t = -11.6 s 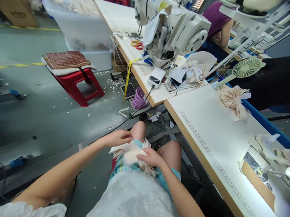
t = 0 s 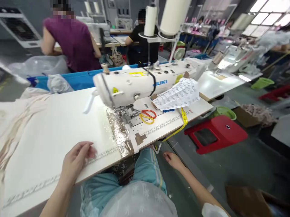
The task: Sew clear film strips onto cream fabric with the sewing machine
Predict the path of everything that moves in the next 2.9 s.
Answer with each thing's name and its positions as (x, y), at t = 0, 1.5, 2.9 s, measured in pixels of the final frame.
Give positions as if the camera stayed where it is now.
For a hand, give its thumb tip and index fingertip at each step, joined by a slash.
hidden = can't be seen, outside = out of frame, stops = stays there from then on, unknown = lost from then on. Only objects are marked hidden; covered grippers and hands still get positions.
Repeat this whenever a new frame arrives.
narrow white tape strip: (133, 140) (133, 140) (141, 139)
left hand: (91, 143)/(92, 145) outside (131, 192)/(129, 186)
right hand: (160, 155)/(161, 153) (140, 106)/(141, 102) (131, 164)/(131, 160)

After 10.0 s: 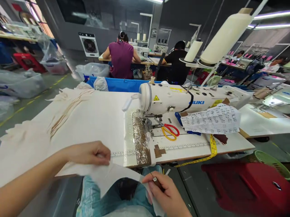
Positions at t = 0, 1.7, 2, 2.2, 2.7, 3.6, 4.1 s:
translucent curved film piece: (116, 175) (147, 154) (147, 153) (147, 153) (148, 156) (141, 152) (141, 149)
wooden-handled awl: (158, 183) hidden hidden hidden hidden (146, 133) (147, 136)
left hand: (110, 165)/(102, 168) (144, 137)/(144, 127) (145, 135)/(145, 126) (145, 135)/(145, 126) (145, 137)/(144, 128) (145, 135)/(145, 127) (145, 134)/(145, 126)

